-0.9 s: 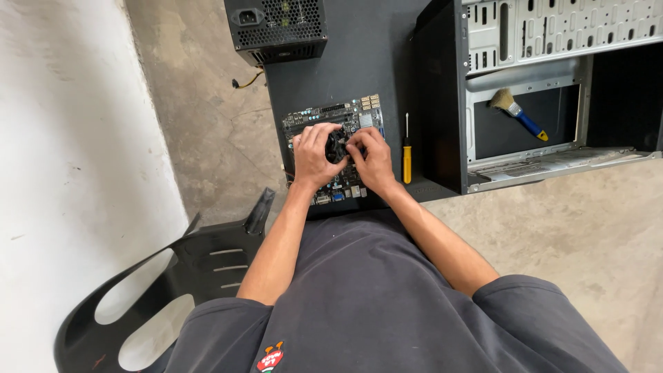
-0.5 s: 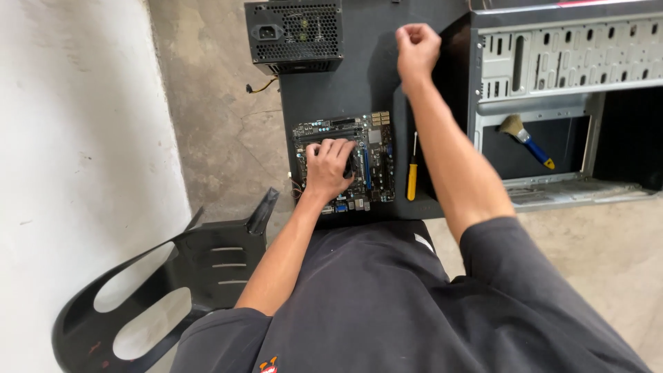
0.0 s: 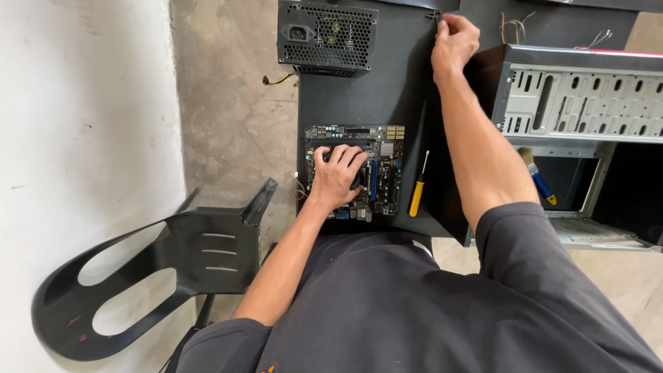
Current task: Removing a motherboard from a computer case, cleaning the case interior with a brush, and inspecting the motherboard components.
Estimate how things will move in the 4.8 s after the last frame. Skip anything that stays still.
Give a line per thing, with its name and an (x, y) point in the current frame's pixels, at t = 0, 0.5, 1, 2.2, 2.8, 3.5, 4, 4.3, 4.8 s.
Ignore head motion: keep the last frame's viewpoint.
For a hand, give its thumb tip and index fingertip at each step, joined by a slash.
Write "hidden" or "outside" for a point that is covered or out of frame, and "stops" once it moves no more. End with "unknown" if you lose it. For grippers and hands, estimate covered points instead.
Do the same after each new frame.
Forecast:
black CPU cooler fan with heatsink: (343, 170) (343, 170) (343, 170) (345, 167) (343, 169) (337, 172) (338, 173) (349, 175) (356, 178)
left hand: (359, 186)/(365, 154) (323, 188)/(313, 169) (306, 191)/(299, 179) (321, 187)/(327, 152) (322, 181)/(324, 154) (319, 182)/(330, 151) (318, 180)/(326, 153) (335, 188)/(332, 155) (340, 209)/(335, 171)
right hand: (444, 23)/(440, 18) (439, 41)/(455, 15) (454, 22)/(441, 5) (365, 181)/(363, 151) (365, 187)/(361, 156) (358, 191)/(361, 158) (359, 191)/(360, 158) (353, 196)/(365, 153) (360, 201)/(371, 157)

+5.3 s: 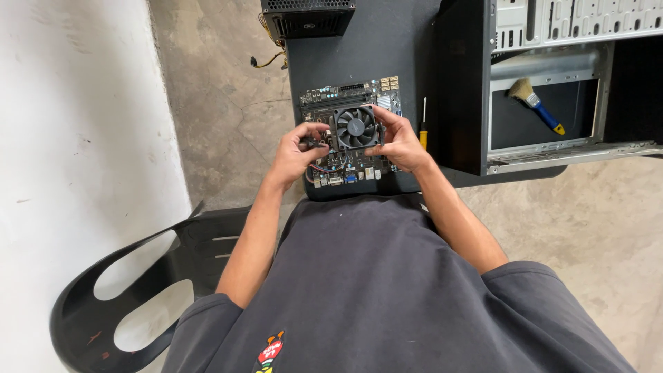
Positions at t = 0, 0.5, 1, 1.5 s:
black CPU cooler fan with heatsink: (355, 127) (343, 133) (335, 126) (328, 116)
left hand: (330, 151)/(325, 128) (330, 131)/(322, 146) (323, 125)/(321, 139) (315, 116)/(316, 131)
right hand: (363, 153)/(367, 105) (355, 158)/(353, 106) (367, 143)/(359, 102) (376, 128)/(374, 97)

